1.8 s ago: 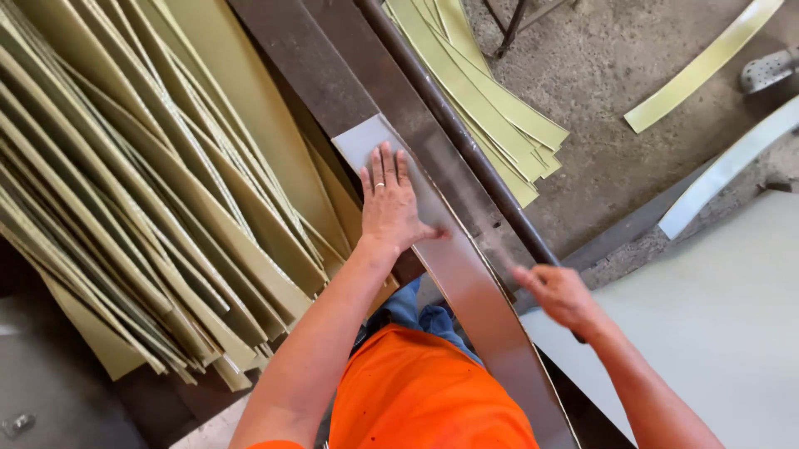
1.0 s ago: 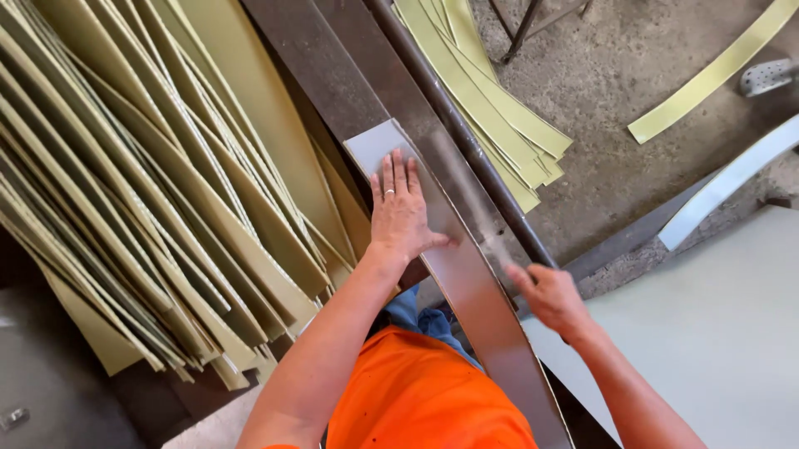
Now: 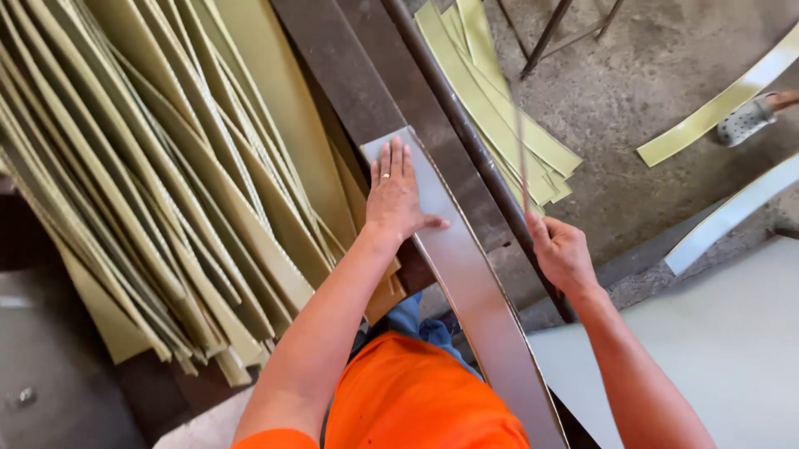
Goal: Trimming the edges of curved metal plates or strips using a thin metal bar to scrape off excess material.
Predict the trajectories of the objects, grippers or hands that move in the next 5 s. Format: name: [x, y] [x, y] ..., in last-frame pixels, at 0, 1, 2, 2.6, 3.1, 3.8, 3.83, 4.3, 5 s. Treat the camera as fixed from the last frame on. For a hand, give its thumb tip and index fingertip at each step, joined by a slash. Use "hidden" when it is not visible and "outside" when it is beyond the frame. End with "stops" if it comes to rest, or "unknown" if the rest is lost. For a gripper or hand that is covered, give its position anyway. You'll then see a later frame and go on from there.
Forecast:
curved gray metal strip: [482, 309] [493, 322] [376, 114] [374, 147] [371, 150] [364, 140] [366, 140] [368, 128] [339, 84]
flat metal bar with black handle: [523, 175] [550, 243] [487, 173] [485, 255] [504, 226] [491, 263] [507, 258] [508, 270] [475, 293]
left hand: [444, 234]/[398, 150] [437, 223]/[392, 139] [403, 170]/[395, 183] [422, 230]/[412, 236] [417, 221]/[409, 236] [410, 214]/[404, 226] [410, 214]/[404, 226] [413, 211]/[404, 225] [417, 200]/[401, 213]
right hand: [521, 224]/[534, 250] [541, 307]/[570, 327] [491, 258]/[508, 246] [501, 340]/[508, 348] [505, 341]/[518, 357] [509, 350]/[531, 363] [511, 351]/[531, 363] [506, 354]/[526, 363] [499, 377]/[509, 371]

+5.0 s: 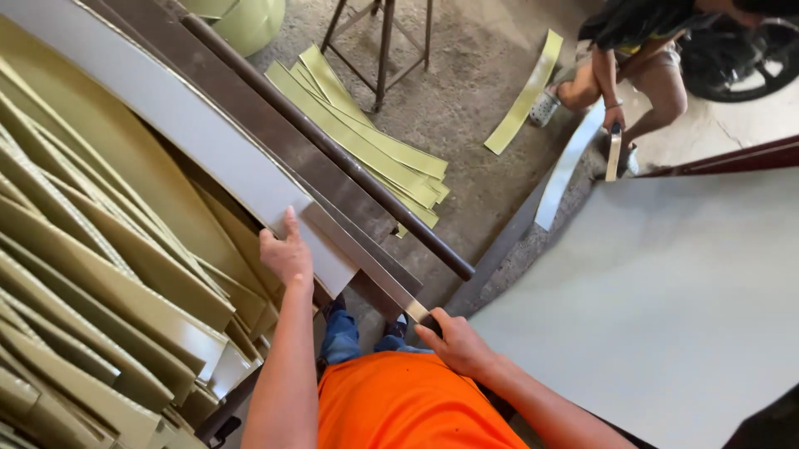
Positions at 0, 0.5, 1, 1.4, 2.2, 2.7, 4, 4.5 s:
curved gray metal strip: [181, 125] [227, 183] [233, 182] [240, 192] [240, 176] [262, 183] [298, 226] [298, 221]
flat metal bar with black handle: [372, 268] [348, 205] [345, 192] [342, 195] [301, 194] [306, 163] [392, 176] [395, 155]
left hand: [293, 209]/[285, 230] [294, 231]/[291, 247] [300, 234]/[298, 252] [313, 250]/[309, 266] [286, 212]/[286, 230] [289, 211]/[289, 230] [315, 246]/[239, 196] [321, 246]/[244, 199]
right hand: [418, 331]/[427, 325] [402, 283]/[421, 288] [383, 268]/[407, 277] [390, 277]/[414, 284] [349, 238]/[375, 242] [355, 232]/[382, 241] [409, 290]/[429, 305] [383, 268]/[403, 265]

